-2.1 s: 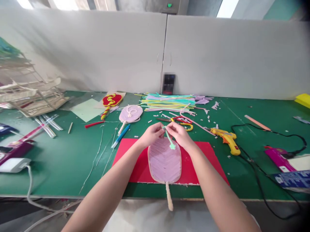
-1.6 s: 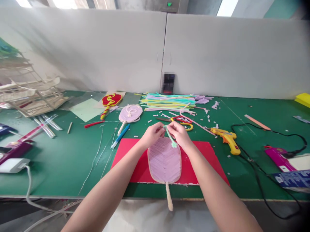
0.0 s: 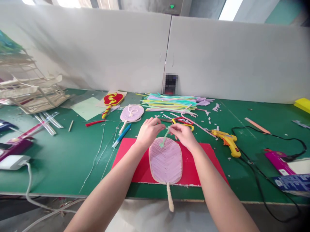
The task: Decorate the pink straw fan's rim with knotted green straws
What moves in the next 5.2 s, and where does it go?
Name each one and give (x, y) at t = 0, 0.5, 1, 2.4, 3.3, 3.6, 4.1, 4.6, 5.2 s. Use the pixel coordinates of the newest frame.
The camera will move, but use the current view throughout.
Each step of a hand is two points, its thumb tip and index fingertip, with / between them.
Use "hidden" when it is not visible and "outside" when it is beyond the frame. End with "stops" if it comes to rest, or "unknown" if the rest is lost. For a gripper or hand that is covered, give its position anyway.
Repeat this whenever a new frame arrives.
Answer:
knotted green straw: (165, 137) (167, 135) (165, 136) (171, 137) (169, 136) (167, 134) (167, 130) (165, 138) (163, 134)
left hand: (165, 128)/(165, 128) (166, 129)/(164, 135) (169, 132)/(167, 133) (168, 133)/(170, 133) (168, 131)/(168, 132) (167, 130)/(167, 131) (168, 128)/(168, 130) (169, 134)/(169, 133) (166, 126)/(162, 127)

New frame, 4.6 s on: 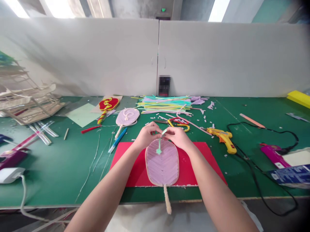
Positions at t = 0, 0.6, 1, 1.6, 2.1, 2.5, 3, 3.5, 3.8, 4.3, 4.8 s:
knotted green straw: (160, 140) (157, 136) (159, 133) (159, 133) (161, 137) (163, 135) (159, 132) stops
left hand: (164, 135)/(164, 134) (160, 128)/(157, 129) (160, 127)/(158, 129) (161, 129)/(159, 131) (161, 132)/(159, 133) (159, 130)/(160, 132) (158, 130)/(159, 132) (158, 128)/(160, 134) (159, 131)/(159, 135) stops
right hand: (161, 135)/(162, 135) (160, 132)/(160, 132) (163, 130)/(163, 130) (163, 131)/(163, 132) (162, 133)/(161, 134) (163, 131)/(163, 132) (163, 129)/(161, 131) stops

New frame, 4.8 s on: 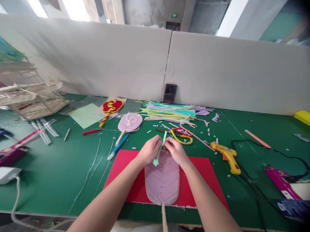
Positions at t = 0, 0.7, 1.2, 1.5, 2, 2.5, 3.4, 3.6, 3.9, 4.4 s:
knotted green straw: (161, 147) (163, 149) (164, 147) (163, 146) (163, 146) (164, 146) (165, 135) (164, 135) (165, 137) (166, 139)
left hand: (161, 141)/(159, 147) (163, 143)/(162, 147) (164, 143)/(162, 148) (162, 142)/(162, 147) (163, 142)/(161, 147) (165, 141)/(163, 147) (165, 129)/(166, 136) (165, 131)/(165, 137) (165, 132)/(166, 138) (166, 136)/(166, 140)
right hand: (164, 142)/(165, 146) (166, 142)/(166, 146) (167, 140)/(168, 145) (168, 139)/(167, 144) (167, 143)/(166, 139) (167, 140)/(168, 141) (168, 129)/(169, 131) (168, 131)/(169, 133) (169, 132)/(170, 135) (170, 134)/(171, 135)

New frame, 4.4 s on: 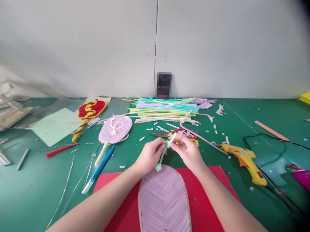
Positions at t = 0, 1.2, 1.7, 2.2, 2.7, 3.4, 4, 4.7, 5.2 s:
knotted green straw: (165, 150) (166, 148) (165, 149) (165, 148) (166, 148) (166, 147) (166, 146) (167, 144) (168, 143)
left hand: (166, 145)/(166, 151) (166, 145)/(167, 147) (166, 144)/(167, 149) (166, 144)/(166, 149) (166, 146)/(168, 149) (166, 146)/(166, 148) (165, 145)/(166, 149) (163, 145)/(165, 147) (162, 139)/(166, 144)

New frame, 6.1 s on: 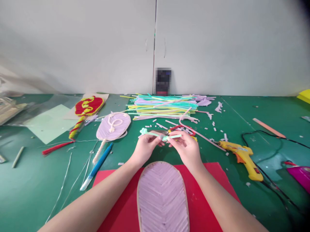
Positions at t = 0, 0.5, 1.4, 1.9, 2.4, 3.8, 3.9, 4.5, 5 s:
left hand: (164, 136)/(165, 140) (164, 137)/(166, 140) (166, 139)/(166, 143) (164, 140)/(165, 145) (164, 138)/(163, 142) (163, 141)/(163, 146) (163, 141)/(163, 146) (164, 141)/(164, 148) (167, 143)/(164, 147)
right hand: (169, 139)/(170, 136) (170, 139)/(172, 142) (169, 140)/(171, 142) (169, 140)/(172, 140) (169, 138)/(170, 138) (169, 138)/(170, 140) (169, 138)/(170, 140) (169, 139)/(167, 140) (169, 141)/(164, 138)

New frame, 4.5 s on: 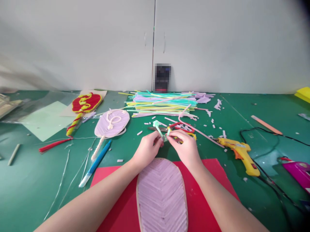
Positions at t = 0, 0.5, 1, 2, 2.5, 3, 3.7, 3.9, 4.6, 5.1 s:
knotted green straw: (161, 134) (161, 134) (160, 133) (158, 132) (157, 131) (157, 130) (157, 130) (156, 130) (159, 132) (158, 134)
right hand: (168, 136)/(166, 136) (168, 137)/(163, 134) (168, 139)/(161, 135) (168, 139)/(162, 140) (169, 136)/(168, 131) (163, 140)/(163, 135) (163, 139)/(162, 131) (166, 136)/(165, 135) (168, 134)/(169, 138) (168, 136)/(170, 139)

